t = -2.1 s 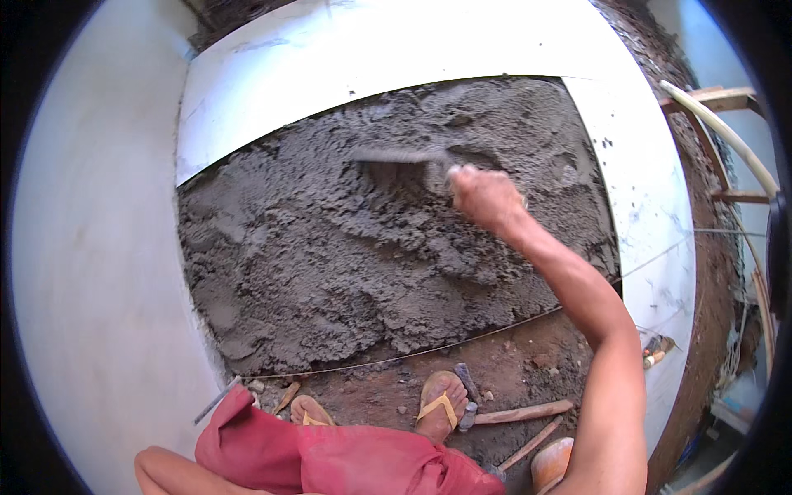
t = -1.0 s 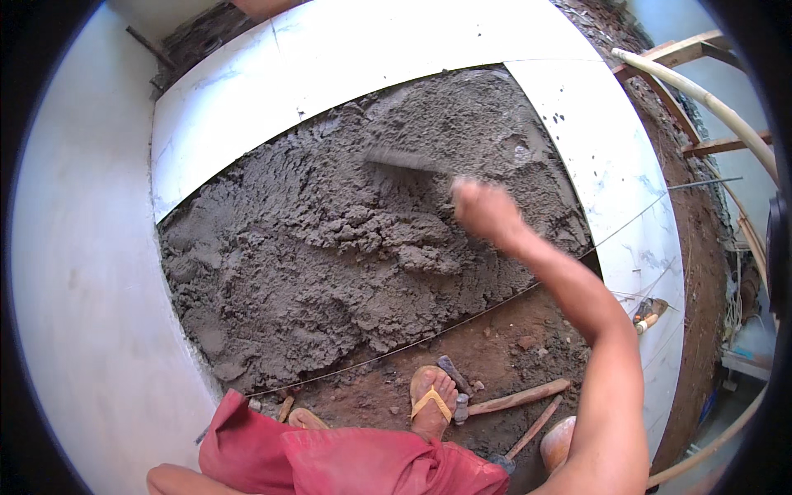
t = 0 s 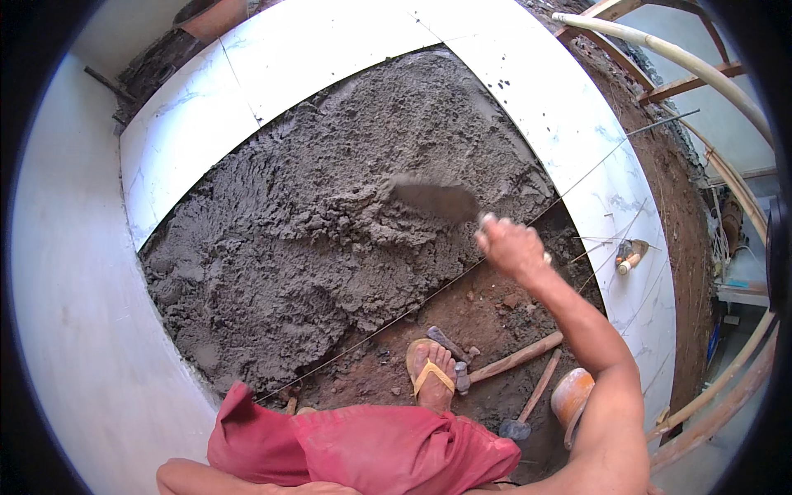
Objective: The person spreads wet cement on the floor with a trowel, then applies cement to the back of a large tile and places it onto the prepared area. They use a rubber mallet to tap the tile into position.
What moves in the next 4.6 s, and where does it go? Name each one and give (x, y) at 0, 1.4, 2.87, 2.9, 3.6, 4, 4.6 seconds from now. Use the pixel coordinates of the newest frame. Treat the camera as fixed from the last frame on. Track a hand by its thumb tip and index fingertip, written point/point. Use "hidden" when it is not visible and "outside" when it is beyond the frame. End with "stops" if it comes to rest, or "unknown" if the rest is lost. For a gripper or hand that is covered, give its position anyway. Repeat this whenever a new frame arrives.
metal trowel with wooden handle: (448, 203) (569, 180) (439, 271) (420, 277) (530, 226) (487, 240) (433, 272)
right hand: (480, 234)/(495, 229) (566, 223)/(567, 226) (429, 314)/(427, 318) (414, 324)/(410, 327) (478, 240)/(492, 240) (472, 297)/(483, 283) (434, 334)/(442, 318)

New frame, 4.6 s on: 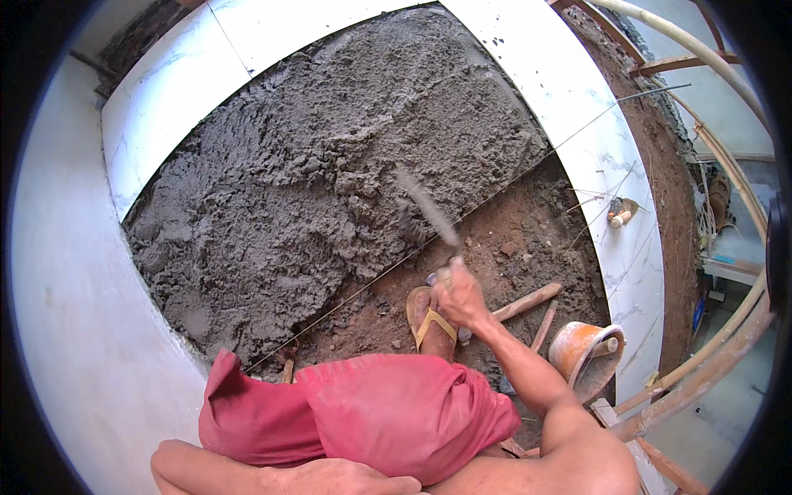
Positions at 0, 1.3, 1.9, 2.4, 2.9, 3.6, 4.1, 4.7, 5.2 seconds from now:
metal trowel with wooden handle: (436, 218) (373, 161) (451, 201) (514, 135) (373, 175) (306, 57) (220, 140) (337, 59) (433, 29)
left hand: outside outside outside outside outside outside outside outside outside/(448, 464)
right hand: (438, 281)/(444, 266) (407, 145)/(435, 162) (491, 226)/(505, 215) (524, 187)/(535, 173) (394, 228)/(405, 215) (344, 77)/(355, 75) (245, 137)/(266, 145) (359, 48)/(370, 55) (457, 27)/(459, 41)

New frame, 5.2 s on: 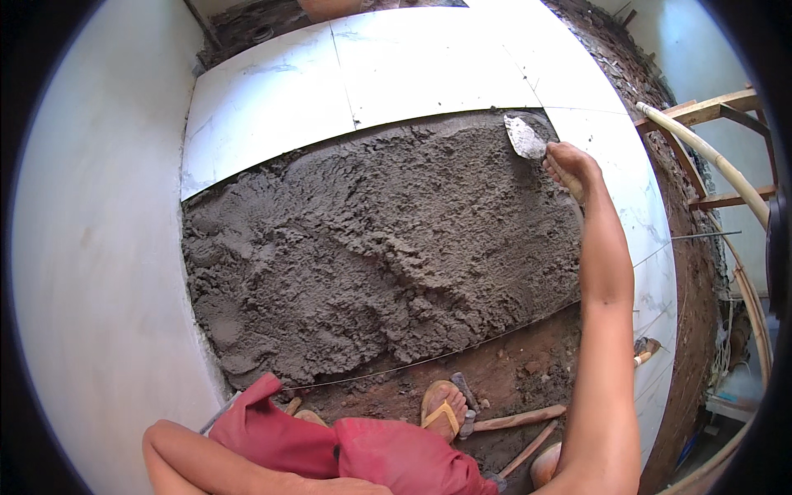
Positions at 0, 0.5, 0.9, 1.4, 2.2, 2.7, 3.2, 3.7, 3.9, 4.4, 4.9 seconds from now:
metal trowel with wooden handle: (527, 141) (541, 134) (545, 140) (553, 137) (562, 157) (548, 143) (438, 184) (457, 250) (414, 271) (390, 286) (378, 333)
right hand: (550, 145)/(547, 161) (563, 142)/(563, 153) (574, 150)/(568, 156) (568, 151)/(574, 163) (586, 166)/(581, 179) (556, 174)/(564, 175) (462, 221)/(469, 217) (455, 286)/(463, 285) (433, 317)/(448, 306) (425, 319)/(441, 306) (410, 360)/(421, 375)

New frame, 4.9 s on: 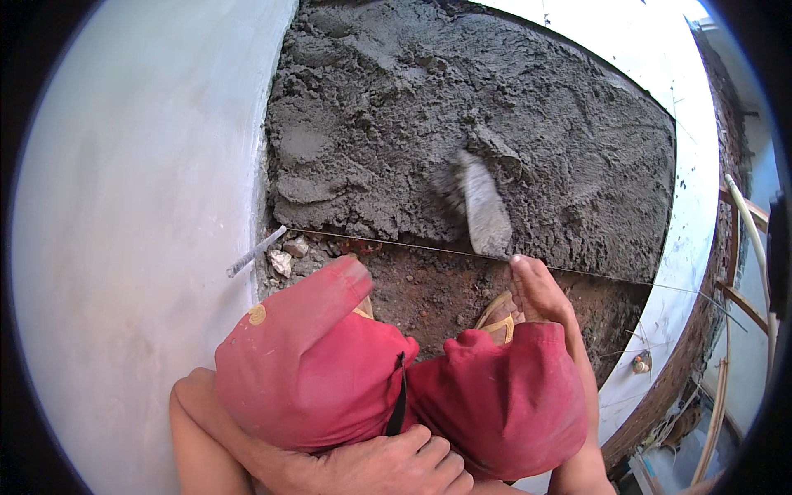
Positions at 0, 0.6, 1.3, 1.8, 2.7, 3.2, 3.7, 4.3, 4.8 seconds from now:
metal trowel with wooden handle: (488, 215) (482, 215) (471, 224) (519, 223) (518, 221) (555, 235) (642, 247) (643, 266) (548, 176)
left hand: outside/(433, 483) outside/(432, 492) (423, 491)/(424, 478) (427, 487)/(432, 474) (412, 485)/(425, 470) (417, 485)/(429, 470) (415, 486)/(433, 467) (434, 487)/(438, 473) (431, 484)/(444, 467)
right hand: (513, 258)/(509, 278) (523, 233)/(531, 259) (488, 279)/(503, 279) (521, 262)/(506, 276) (531, 266)/(541, 268) (565, 278)/(572, 281) (631, 274)/(616, 281) (642, 285)/(629, 296) (545, 205)/(528, 219)

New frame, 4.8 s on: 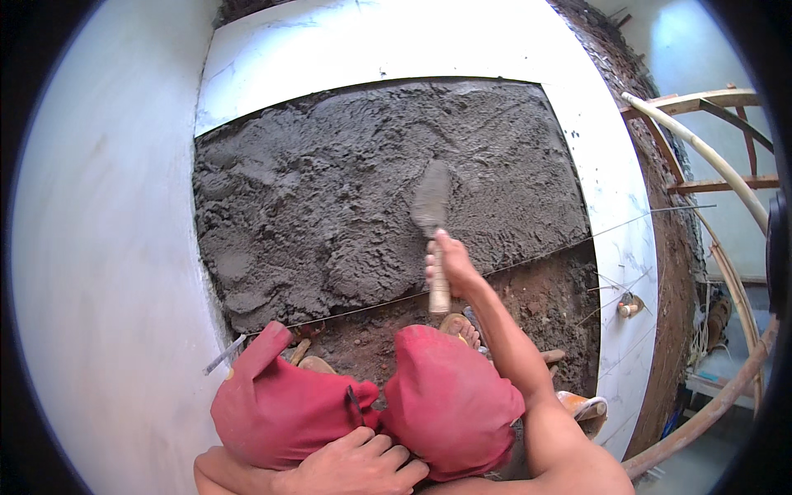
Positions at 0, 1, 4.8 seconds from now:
metal trowel with wooden handle: (431, 205) (404, 206) (281, 180)
left hand: (406, 492)/(408, 474) (383, 493)/(393, 473) outside/(387, 471)
right hand: (439, 230)/(431, 249) (405, 254)/(412, 256) (315, 177)/(331, 170)

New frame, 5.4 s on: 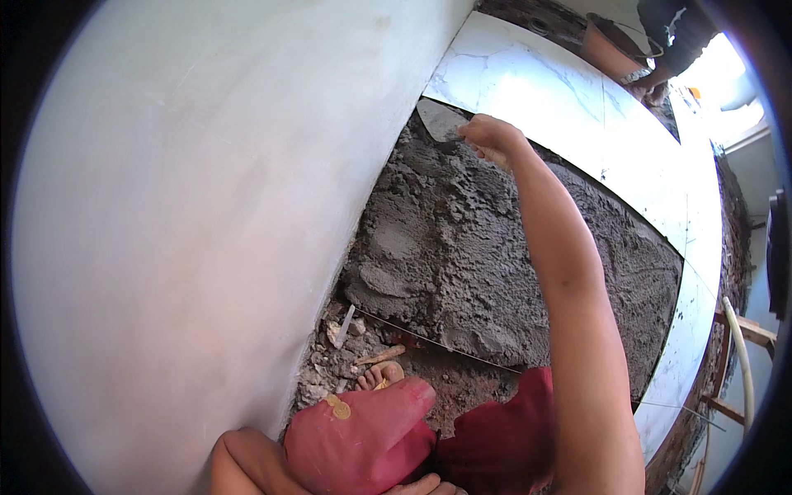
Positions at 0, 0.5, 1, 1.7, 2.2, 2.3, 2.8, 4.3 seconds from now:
metal trowel with wooden handle: (443, 123) (517, 156) (502, 148) (511, 149) (522, 165) (534, 168) (550, 165) (551, 171)
right hand: (465, 133)/(479, 145) (540, 166)/(548, 177) (524, 165)/(530, 169) (538, 159)/(546, 166) (548, 192)/(550, 191) (556, 191)/(558, 191) (558, 187)/(564, 189) (568, 178)/(577, 180)

